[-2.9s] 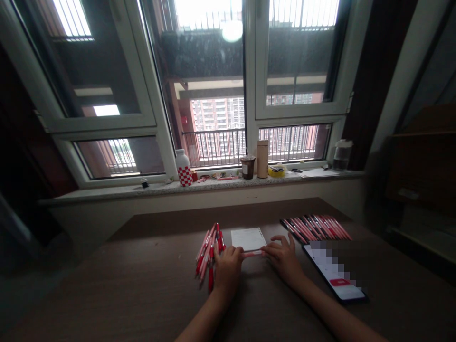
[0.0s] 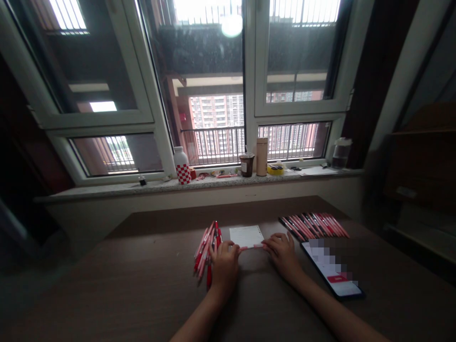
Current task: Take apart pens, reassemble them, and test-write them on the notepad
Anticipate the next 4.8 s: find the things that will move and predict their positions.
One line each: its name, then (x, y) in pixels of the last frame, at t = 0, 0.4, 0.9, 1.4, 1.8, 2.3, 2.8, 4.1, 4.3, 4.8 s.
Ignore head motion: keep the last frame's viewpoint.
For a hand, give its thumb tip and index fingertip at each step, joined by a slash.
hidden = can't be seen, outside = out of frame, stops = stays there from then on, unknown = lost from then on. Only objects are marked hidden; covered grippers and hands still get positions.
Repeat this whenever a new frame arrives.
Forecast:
pink pen grip section: (242, 248) (240, 248) (240, 247) (240, 248) (240, 249) (242, 251) (241, 249) (256, 247) (265, 245) (286, 247)
thin pen ink refill: (250, 247) (250, 244) (248, 240) (248, 241) (250, 245) (252, 251) (253, 249) (267, 245) (276, 245) (297, 246)
left hand: (238, 250)/(242, 249) (239, 249)/(241, 248) (239, 248)/(239, 250) (239, 249)/(239, 252) (240, 250)/(240, 252) (241, 252)/(242, 253) (237, 250)/(240, 248) (255, 246)/(257, 248) (264, 244)/(266, 246) (285, 246)/(286, 247)
right hand: (266, 245)/(261, 244) (270, 242)/(265, 241) (267, 245)/(264, 245) (263, 249)/(261, 248) (264, 247)/(262, 247) (262, 250)/(258, 248) (265, 249)/(263, 251) (269, 247)/(263, 242) (280, 247)/(273, 239) (310, 254)/(301, 245)

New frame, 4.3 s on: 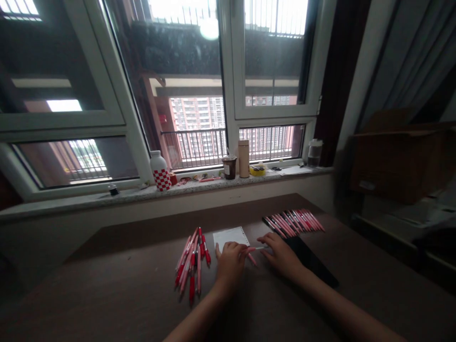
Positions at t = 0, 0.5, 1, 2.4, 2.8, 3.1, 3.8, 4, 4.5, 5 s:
pink pen grip section: (249, 249) (269, 248) (270, 250) (236, 254) (230, 257) (230, 258) (226, 256) stops
thin pen ink refill: (260, 248) (279, 246) (281, 248) (244, 251) (239, 254) (239, 253) (239, 252) stops
left hand: (248, 249)/(251, 250) (269, 248)/(270, 248) (269, 250)/(271, 250) (233, 254)/(236, 254) (230, 258)/(232, 257) (229, 258)/(232, 257) (226, 256)/(225, 255) (226, 255)/(225, 255) stops
right hand: (264, 249)/(257, 242) (291, 253)/(283, 244) (297, 254)/(296, 254) (247, 251)/(243, 250) (246, 251)/(244, 252) (247, 251)/(244, 251) (249, 251)/(248, 251) stops

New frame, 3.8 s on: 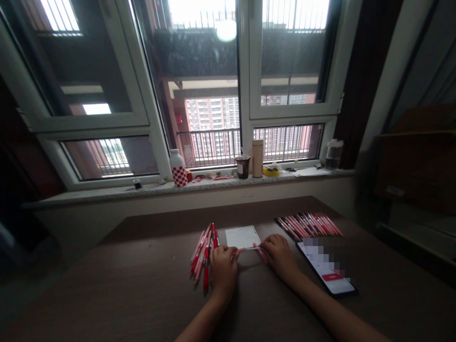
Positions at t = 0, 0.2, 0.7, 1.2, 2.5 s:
pink pen grip section: (239, 251) (239, 251) (239, 251) (237, 249) (243, 260)

